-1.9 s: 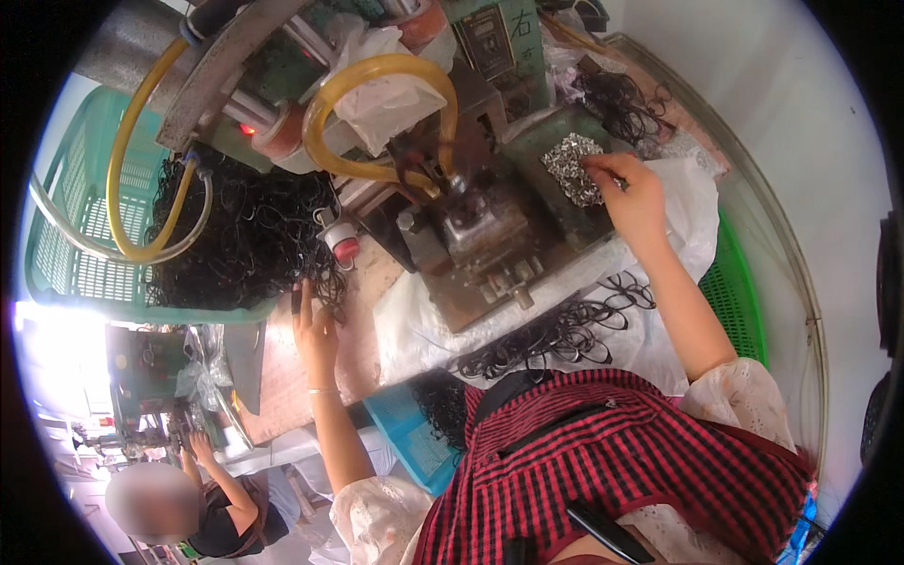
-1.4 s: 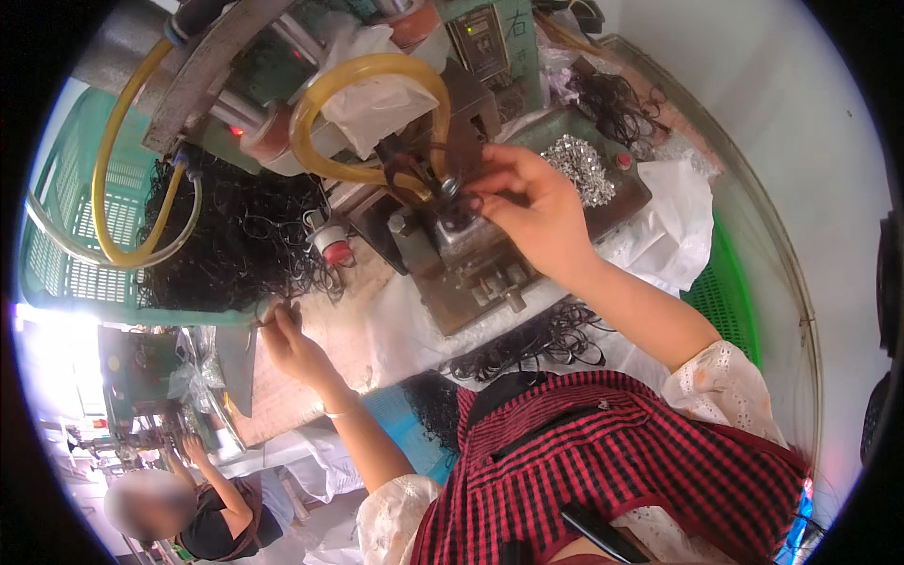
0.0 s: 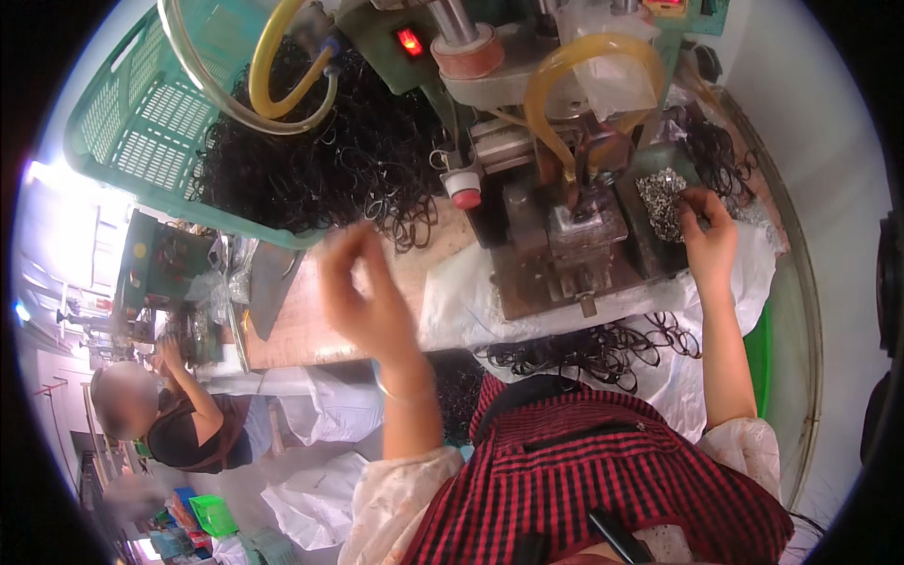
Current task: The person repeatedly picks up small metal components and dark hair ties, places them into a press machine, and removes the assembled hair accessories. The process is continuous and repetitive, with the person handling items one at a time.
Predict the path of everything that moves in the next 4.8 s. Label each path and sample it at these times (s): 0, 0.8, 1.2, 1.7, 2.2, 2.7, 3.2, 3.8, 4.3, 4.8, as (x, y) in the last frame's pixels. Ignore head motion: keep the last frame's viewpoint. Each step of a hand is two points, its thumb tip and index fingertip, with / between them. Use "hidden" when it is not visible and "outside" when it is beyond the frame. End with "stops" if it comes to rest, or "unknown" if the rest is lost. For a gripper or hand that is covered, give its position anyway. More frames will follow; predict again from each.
black eyeglass frame: hidden (326, 205) (368, 215) (368, 246) (417, 234) (543, 162) (600, 155) (600, 155) (600, 155) hidden
black eyeglass frame: hidden hidden hidden hidden hidden hidden hidden hidden (396, 239) (448, 218)
left hand: (383, 234)/(372, 225) (347, 206)/(344, 207) (375, 213)/(372, 211) (365, 253)/(360, 227) (472, 239)/(452, 227) (573, 190)/(567, 170) (416, 252)/(410, 242) (405, 276)/(402, 272) (400, 239)/(390, 230) (471, 229)/(458, 216)
right hand: (684, 208)/(682, 195) (632, 207)/(630, 188) (584, 200)/(591, 161) (581, 215)/(585, 187) (644, 235)/(650, 215) (668, 203)/(667, 189) (684, 203)/(677, 194) (692, 231)/(689, 221) (588, 201)/(594, 158) (670, 210)/(674, 190)

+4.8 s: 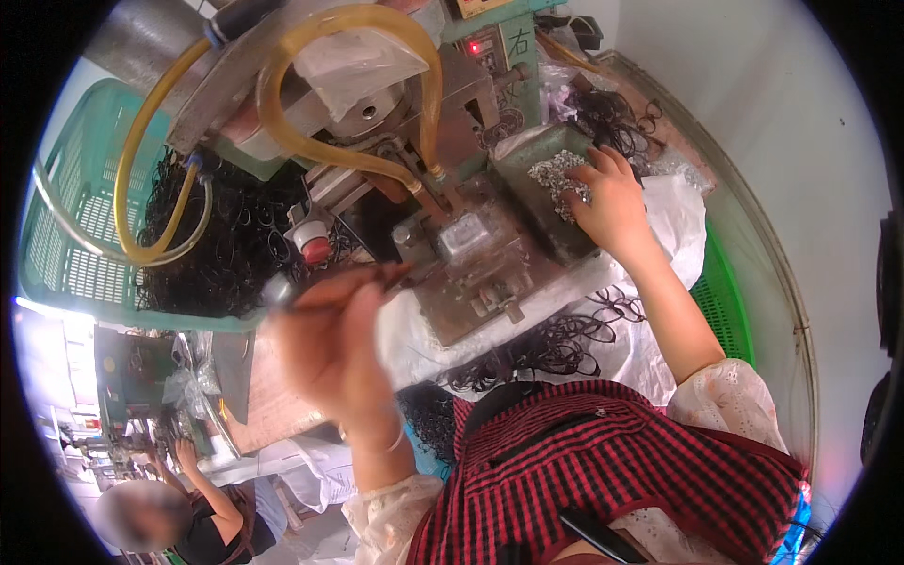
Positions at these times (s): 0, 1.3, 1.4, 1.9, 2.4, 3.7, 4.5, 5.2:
black eyeglass frame: (339, 282) (420, 192) (420, 192) (420, 192) hidden hidden hidden hidden
black eyeglass frame: hidden (259, 286) (271, 291) (314, 292) (303, 310) (434, 194) hidden hidden
black eyeglass frame: hidden hidden hidden hidden hidden hidden (293, 278) (445, 192)
left hand: (351, 291)/(336, 284) (268, 280)/(267, 272) (267, 285)/(267, 280) (314, 290)/(313, 289) (309, 314)/(296, 315) (323, 271)/(316, 262) (276, 286)/(274, 287) (445, 222)/(428, 210)
right hand: (570, 194)/(568, 173) (619, 206)/(615, 196) (614, 215)/(607, 206) (472, 216)/(467, 177) (565, 191)/(563, 170) (617, 205)/(614, 195) (458, 222)/(450, 176) (563, 182)/(562, 174)

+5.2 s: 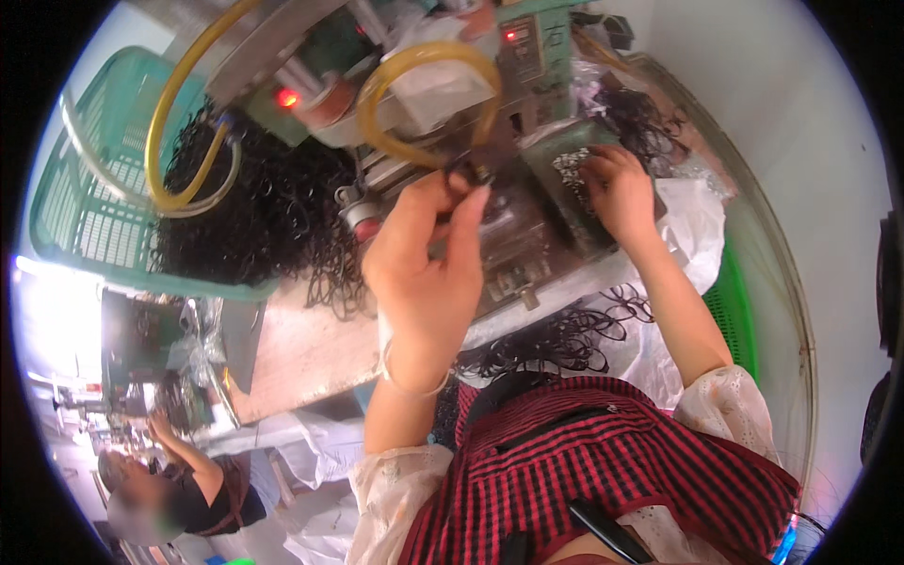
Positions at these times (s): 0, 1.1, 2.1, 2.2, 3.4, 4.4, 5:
black eyeglass frame: (473, 172) (448, 177) hidden hidden hidden hidden hidden
black eyeglass frame: hidden hidden (309, 245) (319, 256) (513, 155) (513, 155) hidden
black eyeglass frame: hidden hidden hidden hidden hidden (301, 244) (432, 203)
left hand: (475, 197)/(459, 183) (325, 296)/(334, 286) (313, 246)/(310, 258) (318, 254)/(314, 267) (290, 283)/(286, 279) (300, 252)/(307, 246) (453, 220)/(436, 213)
right hand: (589, 175)/(588, 166) (608, 192)/(606, 182) (490, 216)/(478, 168) (495, 221)/(479, 170) (593, 175)/(593, 163) (498, 198)/(501, 164) (594, 181)/(595, 164)

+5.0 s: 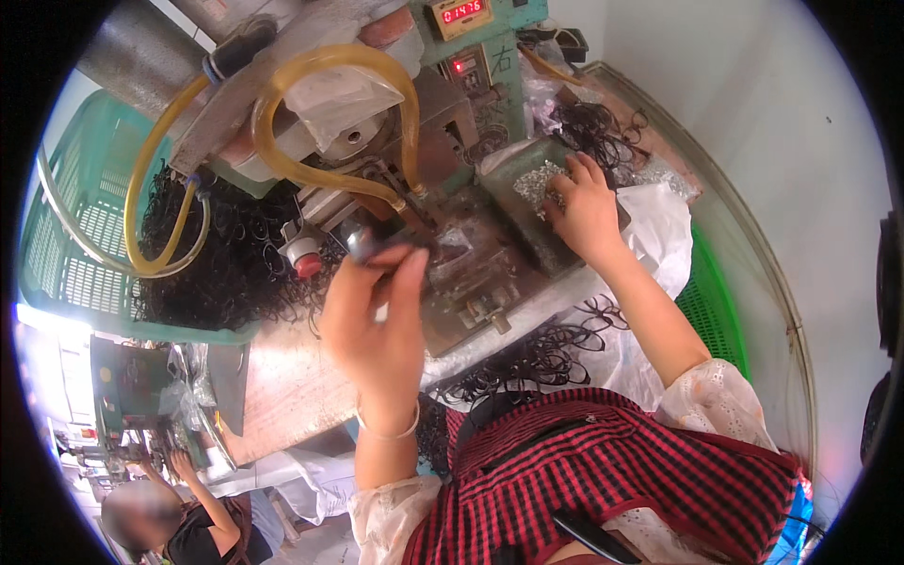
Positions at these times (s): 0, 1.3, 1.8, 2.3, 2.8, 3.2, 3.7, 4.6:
black eyeglass frame: (391, 247) (415, 204) (415, 204) hidden hidden hidden hidden hidden
black eyeglass frame: hidden (335, 332) (328, 318) (298, 347) (419, 208) (428, 198) (428, 198) hidden
left hand: (415, 260)/(397, 254) (324, 330)/(328, 324) (326, 316)/(329, 316) (299, 349)/(266, 329) (425, 233)/(410, 221) (262, 368)/(255, 365) (347, 298)/(347, 289) (386, 290)/(364, 284)
right hand: (556, 200)/(555, 183) (605, 217)/(600, 206) (462, 229)/(459, 187) (496, 238)/(480, 199) (540, 191)/(540, 185) (557, 206)/(555, 193) (559, 194)/(561, 187) (514, 224)/(504, 214)

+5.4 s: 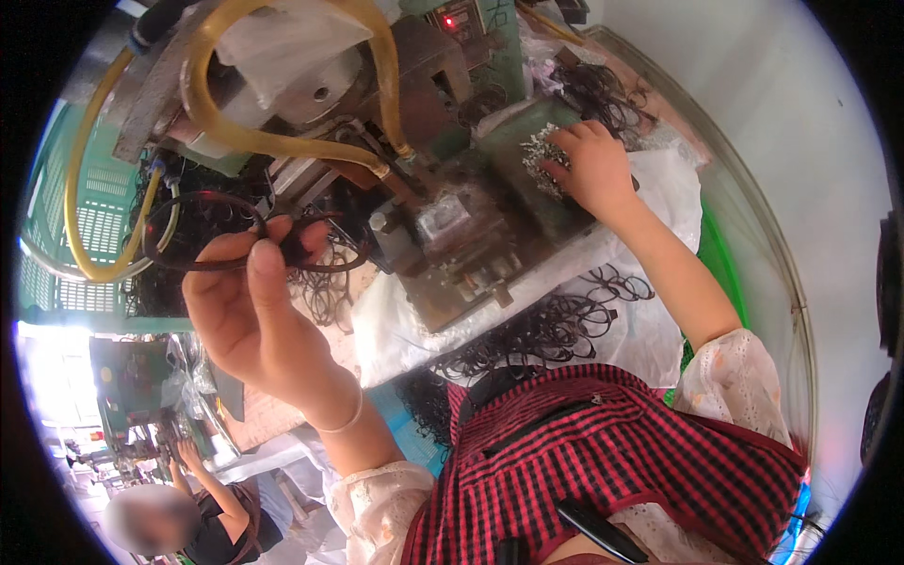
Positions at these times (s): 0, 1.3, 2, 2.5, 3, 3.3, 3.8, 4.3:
black eyeglass frame: (254, 236) (250, 255) (386, 172) (390, 170) (390, 170) (390, 170) hidden hidden
black eyeglass frame: hidden hidden hidden hidden hidden (314, 275) (274, 267) (380, 196)
left hand: (255, 242)/(245, 244) (247, 263)/(230, 257) (404, 198)/(391, 201) (252, 325)/(249, 314) (340, 292)/(338, 286) (322, 290)/(319, 287) (254, 283)/(232, 280) (401, 214)/(383, 206)
right hand: (561, 160)/(563, 151) (439, 204)/(433, 154) (556, 159)/(553, 140) (502, 193)/(497, 186) (562, 158)/(559, 148) (542, 180)/(534, 168) (447, 201)/(443, 139) (545, 147)/(538, 110)

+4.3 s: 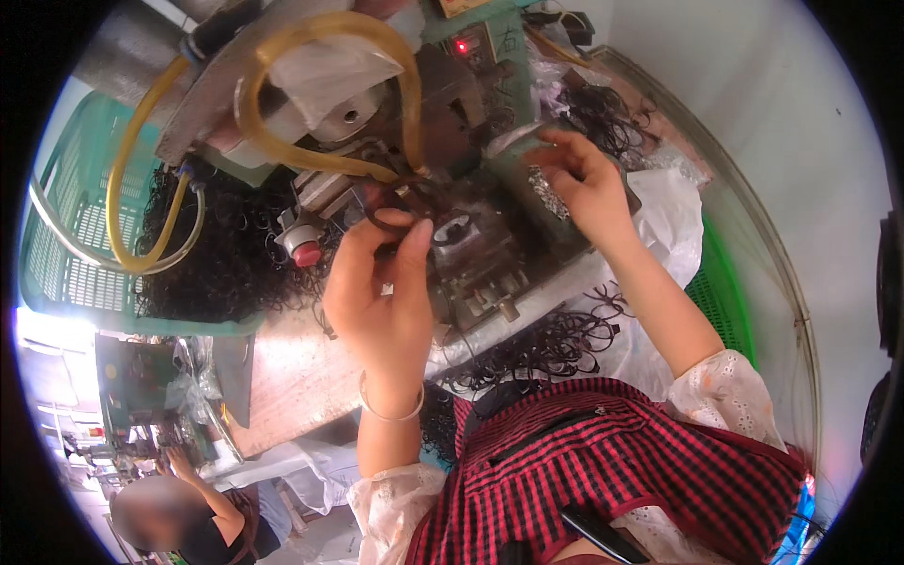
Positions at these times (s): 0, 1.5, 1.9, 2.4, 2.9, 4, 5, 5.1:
black eyeglass frame: (395, 212) (406, 187) (406, 187) (406, 187) (406, 187) hidden hidden hidden
black eyeglass frame: hidden (362, 314) (320, 343) (294, 372) (278, 306) (388, 234) (449, 187) (449, 187)
left hand: (417, 230)/(401, 222) (373, 315)/(376, 305) (304, 335)/(318, 322) (294, 385)/(293, 351) (258, 313)/(250, 306) (410, 250)/(395, 254) (303, 320)/(297, 316) (314, 301)/(308, 310)
right hand: (552, 168)/(546, 132) (559, 183)/(559, 171) (559, 166)/(556, 153) (574, 167)/(570, 157) (474, 201)/(467, 164) (597, 213)/(598, 188) (575, 162)/(571, 152) (547, 165)/(541, 158)

